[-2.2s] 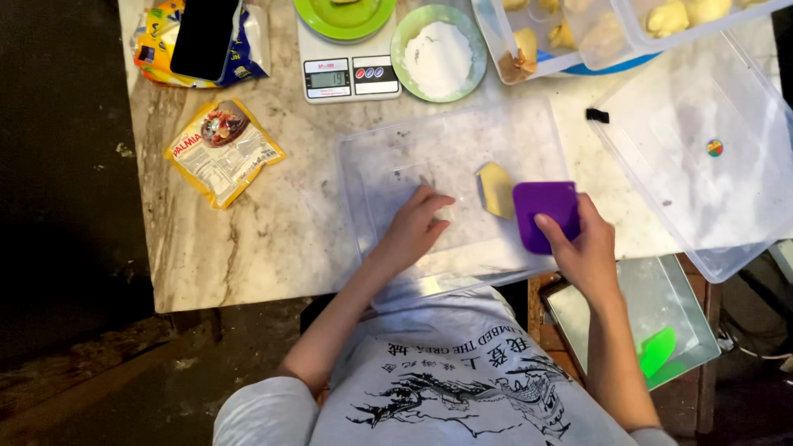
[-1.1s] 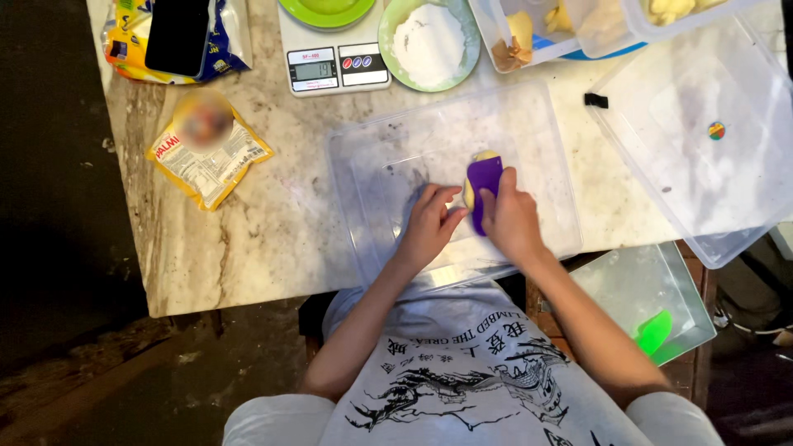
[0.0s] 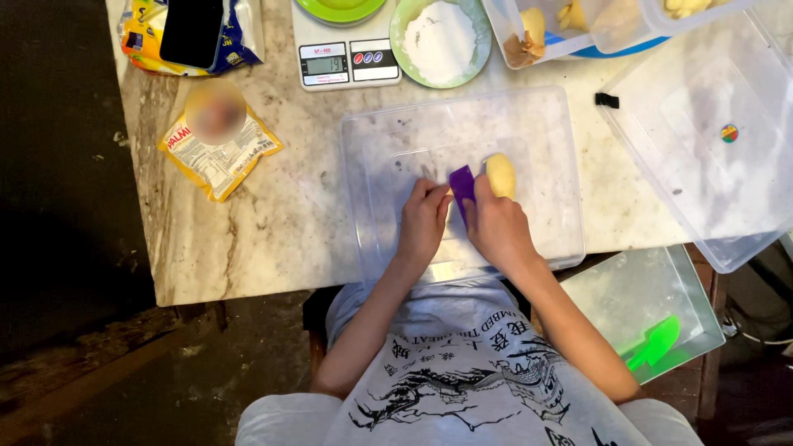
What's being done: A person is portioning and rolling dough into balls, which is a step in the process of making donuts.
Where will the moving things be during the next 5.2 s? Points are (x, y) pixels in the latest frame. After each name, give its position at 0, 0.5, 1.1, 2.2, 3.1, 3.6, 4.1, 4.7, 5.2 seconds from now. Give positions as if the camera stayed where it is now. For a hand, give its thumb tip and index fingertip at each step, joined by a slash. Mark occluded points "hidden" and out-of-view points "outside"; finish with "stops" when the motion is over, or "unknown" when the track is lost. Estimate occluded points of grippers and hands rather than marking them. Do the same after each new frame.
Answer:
purple dough scraper: (463, 192) (470, 171) (480, 189) (472, 177) (473, 168) (484, 177) (514, 195) (506, 212) (484, 208)
left hand: (449, 196)/(449, 190) (435, 197)/(434, 182) (440, 193)/(441, 176) (448, 174)/(452, 167) outside (379, 77)/(384, 58) (439, 188)/(443, 171) (436, 182)/(443, 169) (450, 194)/(446, 169)
right hand: (466, 204)/(478, 196) (470, 171)/(486, 162) (480, 190)/(495, 189) (472, 180)/(486, 175) (473, 180)/(487, 172) (480, 178)/(499, 169) (518, 184)/(529, 186) (508, 204)/(517, 204) (477, 206)/(496, 202)

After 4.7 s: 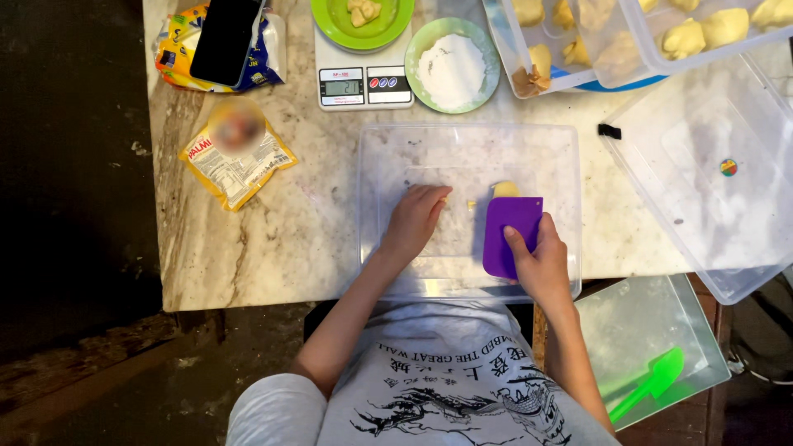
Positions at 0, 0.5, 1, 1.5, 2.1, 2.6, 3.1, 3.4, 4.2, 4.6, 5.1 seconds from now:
purple dough scraper: (511, 235) (489, 230) (467, 213) (464, 234) (474, 267) stops
lumpy portion of yellow dough: (363, 11) (363, 11) (363, 11) (363, 11) (363, 11) (363, 11) (363, 11) (360, 13) (355, 111) (398, 155) (433, 195)
left hand: (443, 204)/(450, 192) (456, 216)/(453, 192) (445, 207)/(450, 193) (443, 208)/(444, 205) (439, 208)/(439, 201) (443, 212)/(443, 203) (417, 216)/(425, 187) (409, 215)/(416, 194) (359, 139)/(330, 102) (397, 163)/(386, 138) (414, 190)/(423, 170)
right hand: (512, 227)/(521, 228) (482, 228)/(501, 226) (468, 215)/(481, 210) (465, 239)/(476, 231) (469, 269)/(487, 260) (462, 268)/(481, 244) (424, 125)/(410, 109) (369, 26)/(344, 14) (354, 97)/(344, 92) (396, 178)/(406, 133) (440, 197)/(442, 172)

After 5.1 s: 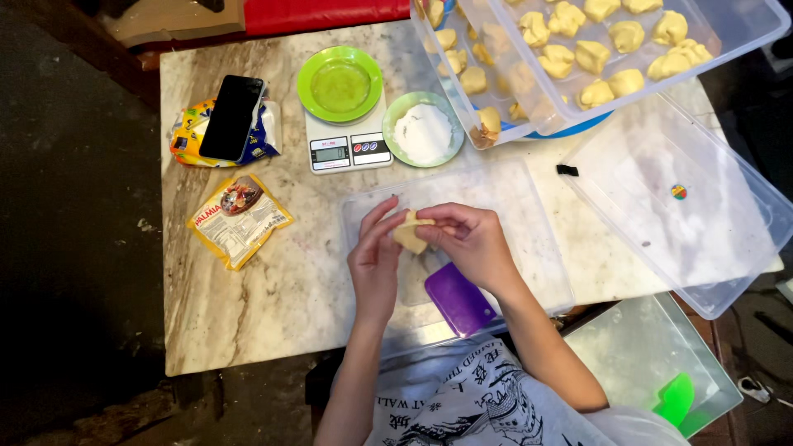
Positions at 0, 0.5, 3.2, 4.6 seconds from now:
left hand: (395, 229)/(401, 212) (423, 249)/(384, 208) (382, 271)/(375, 254) (478, 294)/(467, 280)
right hand: (418, 233)/(418, 213) (430, 237)/(420, 209) (547, 37)/(556, 65) (495, 248)/(483, 245)

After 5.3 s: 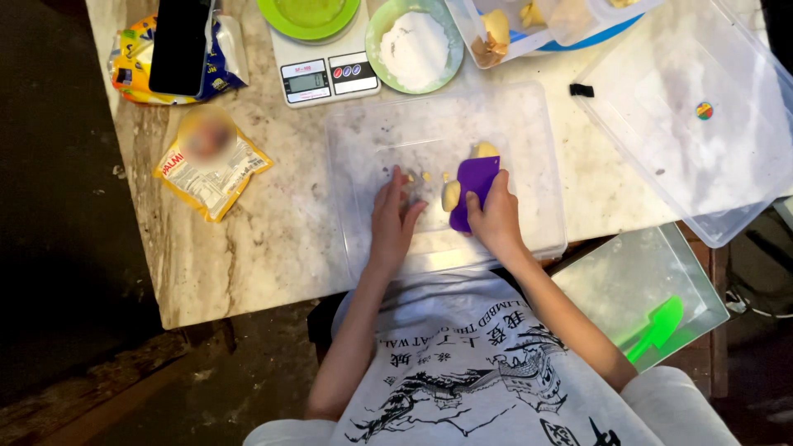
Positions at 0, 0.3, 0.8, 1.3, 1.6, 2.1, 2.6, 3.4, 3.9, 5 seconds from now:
purple dough scraper: (475, 192) (473, 191) (486, 202) (481, 196) (478, 192) (476, 194) (477, 194) (478, 195) (479, 192) (520, 187)
small portion of yellow dough: (451, 196) (448, 193) (401, 134) outside outside stops
left hand: (424, 203)/(397, 169) (451, 212)/(432, 176) (394, 140)/(388, 120) (295, 2)/outside (368, 122)/(381, 115) (429, 183)/(447, 174) (432, 189)/(428, 180) (367, 71)/(372, 69) outside (414, 182)/(426, 165)
right hand: (471, 196)/(491, 183) (470, 195)/(487, 181) (484, 209)/(500, 201) (480, 206)/(495, 201) (478, 204)/(492, 197) (479, 205)/(490, 199) (480, 204)/(491, 199) (479, 205)/(493, 200) (479, 203)/(494, 200) (520, 189)/(536, 184)

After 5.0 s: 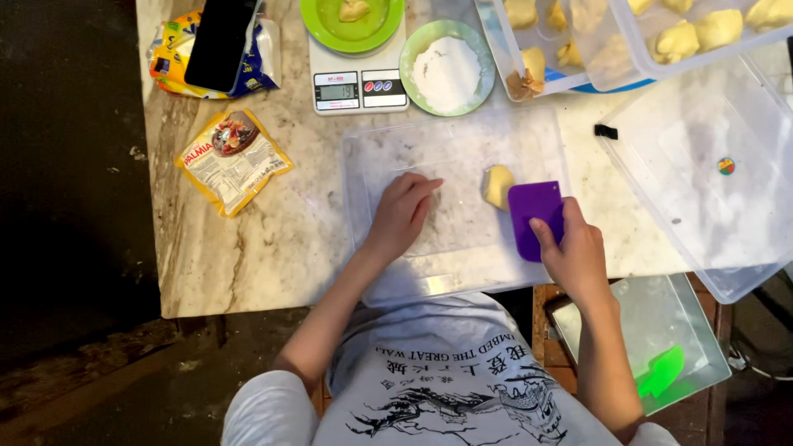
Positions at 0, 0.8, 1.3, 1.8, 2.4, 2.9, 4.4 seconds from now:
purple dough scraper: (537, 219) (488, 182) (503, 207) (478, 187) (489, 215) (517, 235) (493, 241)
small dough scrap: hidden hidden (473, 194) (462, 195) (450, 196) hidden (442, 198)
left hand: (428, 201)/(442, 186) (467, 206)/(472, 191) (466, 195)/(467, 190) (463, 202)/(461, 189) (446, 201)/(452, 192) (474, 202)/(472, 193) outside
right hand: (535, 221)/(551, 217) (501, 201)/(504, 194) (501, 209)/(519, 200) (480, 203)/(491, 193) (488, 225)/(503, 214) (517, 238)/(530, 230) (487, 241)/(502, 244)

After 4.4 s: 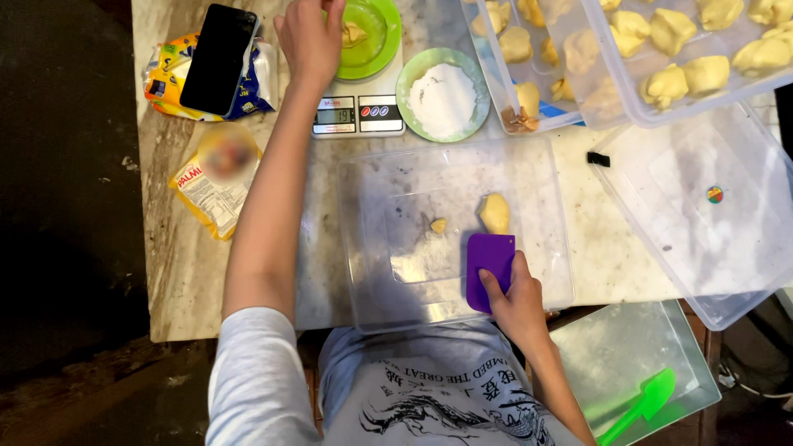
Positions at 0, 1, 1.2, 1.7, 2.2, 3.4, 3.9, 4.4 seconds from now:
purple dough scraper: (489, 270) (478, 240) (459, 234) (453, 231) (460, 230) (465, 240) (451, 241) (493, 275)
left hand: (338, 8)/(337, 11) (440, 234)/(440, 217) (442, 235)/(441, 227) (440, 236)/(439, 230) (441, 237)/(440, 219) (435, 232)/(437, 224) (432, 237)/(436, 222) (454, 236)/(452, 230)
right hand: (484, 270)/(498, 273) (477, 243)/(492, 228) (461, 237)/(472, 221) (454, 235)/(466, 219) (461, 232)/(472, 218) (466, 241)/(477, 225) (457, 258)/(463, 233) (490, 270)/(506, 255)

